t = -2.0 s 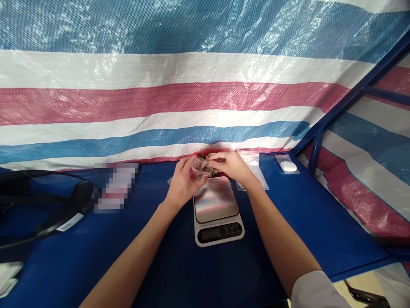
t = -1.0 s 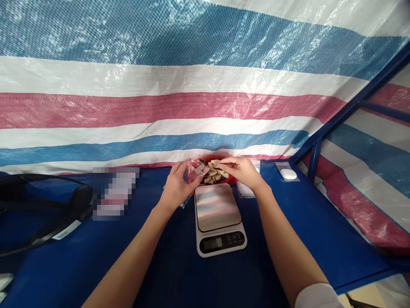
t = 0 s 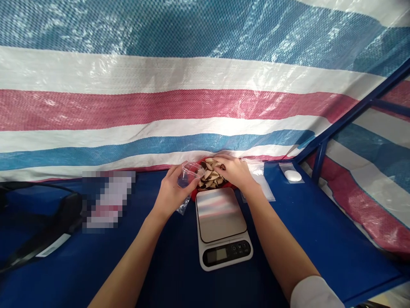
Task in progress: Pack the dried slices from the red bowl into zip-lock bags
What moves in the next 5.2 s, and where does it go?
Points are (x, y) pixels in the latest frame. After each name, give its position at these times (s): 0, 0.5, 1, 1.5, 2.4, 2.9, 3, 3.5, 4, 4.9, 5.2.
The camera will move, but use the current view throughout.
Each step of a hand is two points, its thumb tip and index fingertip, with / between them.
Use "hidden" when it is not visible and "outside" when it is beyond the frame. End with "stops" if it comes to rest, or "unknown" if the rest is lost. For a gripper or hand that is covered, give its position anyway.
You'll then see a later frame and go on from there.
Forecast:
clear zip-lock bag: (188, 181) (194, 175) (192, 180) (193, 182) (197, 190) (198, 189) (196, 187) (182, 190) (184, 190) (187, 190) (192, 190)
pale dried slices: hidden hidden (217, 164) (218, 161) (202, 178) hidden hidden hidden hidden hidden hidden
dried slice: hidden hidden hidden hidden hidden hidden hidden hidden hidden (212, 172) (203, 179)
left hand: (198, 178)/(192, 165) (204, 172)/(197, 160) (202, 178)/(196, 164) (203, 181)/(199, 164) (212, 188)/(210, 170) (210, 186)/(207, 170) (208, 184)/(205, 169) (199, 182)/(196, 171) (201, 183)/(198, 172) (203, 186)/(202, 171) (207, 188)/(208, 178)
right hand: (217, 166)/(210, 160) (218, 166)/(212, 162) (218, 166)/(213, 163) (221, 164)/(219, 157) (208, 177)/(203, 183) (214, 174)/(206, 173) (220, 170)/(212, 167) (215, 175)/(209, 175) (208, 175)/(207, 174) (212, 171)/(208, 170) (206, 177)/(201, 178)

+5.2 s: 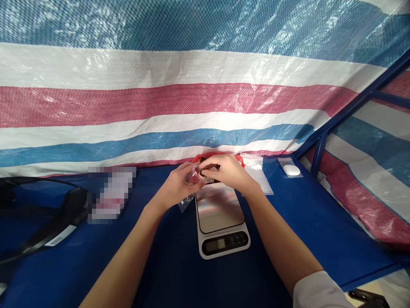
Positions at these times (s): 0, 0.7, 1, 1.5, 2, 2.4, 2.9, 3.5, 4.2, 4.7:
clear zip-lock bag: (190, 184) (183, 183) (182, 184) (182, 184) (183, 185) (182, 184) stops
left hand: (204, 182)/(206, 173) (198, 176)/(196, 164) (198, 177)/(196, 165) (200, 178)/(198, 165) (201, 178)/(199, 167) (200, 178)/(198, 166) (199, 178)/(197, 166) (201, 178)/(198, 167) (199, 177)/(197, 167) (197, 176)/(196, 169)
right hand: (204, 171)/(199, 173) (221, 163)/(217, 163) (219, 167)/(215, 171) (212, 172)/(207, 174) (213, 170)/(208, 172) (212, 170)/(208, 171) (224, 167)/(219, 163) (229, 162)/(225, 161) (218, 161)/(217, 157) (219, 159)/(217, 160)

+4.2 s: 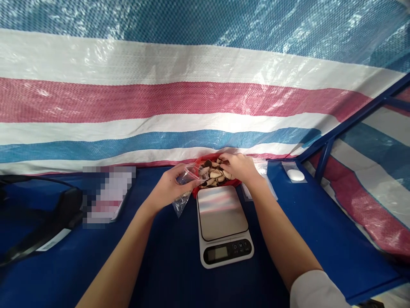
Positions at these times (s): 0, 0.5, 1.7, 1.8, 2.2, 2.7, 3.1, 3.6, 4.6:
clear zip-lock bag: (185, 188) (182, 189) (193, 190) (193, 190) (188, 185) stops
dried slice: hidden (218, 163) (199, 180) (197, 181) hidden hidden hidden hidden hidden
left hand: (203, 181)/(200, 170) (201, 180)/(199, 172) (212, 188)/(210, 176) (211, 188)/(210, 176) (204, 181)/(201, 165) (204, 181)/(201, 165) stops
right hand: (222, 164)/(220, 159) (222, 162)/(220, 163) (205, 178)/(197, 179) (206, 177)/(198, 178) (227, 163)/(222, 161) (222, 163)/(217, 160) (221, 164)/(216, 161) (221, 164)/(219, 164) (220, 164)/(221, 166)

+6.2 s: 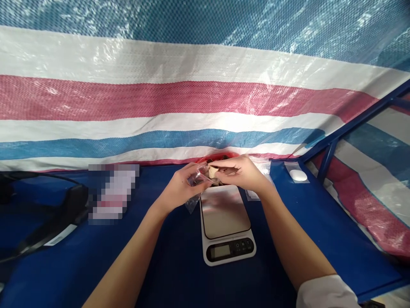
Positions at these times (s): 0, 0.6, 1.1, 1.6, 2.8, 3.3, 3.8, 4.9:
clear zip-lock bag: (195, 186) (198, 188) (200, 187) (219, 192) (220, 195) (220, 195) (220, 195) (231, 201)
left hand: (212, 183)/(213, 170) (216, 191)/(214, 165) (220, 190)/(216, 164) (227, 204)/(225, 173) (188, 204)/(186, 188) (187, 205)/(185, 187) unknown

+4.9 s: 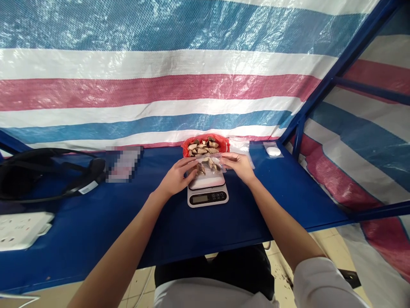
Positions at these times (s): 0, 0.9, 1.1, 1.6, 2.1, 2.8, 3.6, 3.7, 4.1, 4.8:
left hand: (197, 171)/(201, 163) (207, 151)/(211, 151) (207, 150)/(209, 152) (199, 145)/(200, 148) (203, 144)/(205, 150) (197, 151)/(197, 154) (196, 150)/(195, 154) (195, 150)/(194, 154) (199, 146)/(198, 150) (198, 150)/(197, 154)
right hand: (220, 160)/(219, 155) (209, 155)/(206, 149) (210, 153)/(206, 146) (215, 145)/(214, 145) (216, 146)/(214, 148) (218, 150)/(216, 153) (213, 148)/(211, 153) (214, 147)/(212, 151) (215, 143)/(213, 146) (217, 146)/(214, 150)

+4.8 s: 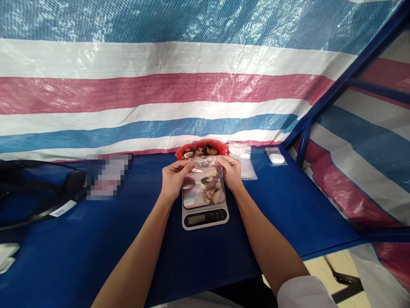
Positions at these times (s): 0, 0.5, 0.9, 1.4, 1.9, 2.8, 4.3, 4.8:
left hand: (195, 163)/(194, 166) (193, 164)/(191, 166) (195, 165)/(193, 164) (197, 166)/(194, 168) (199, 166)/(197, 166) (200, 167)/(200, 168) stops
right hand: (217, 157)/(214, 161) (215, 158)/(212, 164) (210, 160)/(210, 164) (210, 162)/(210, 164) (208, 163)/(209, 164) stops

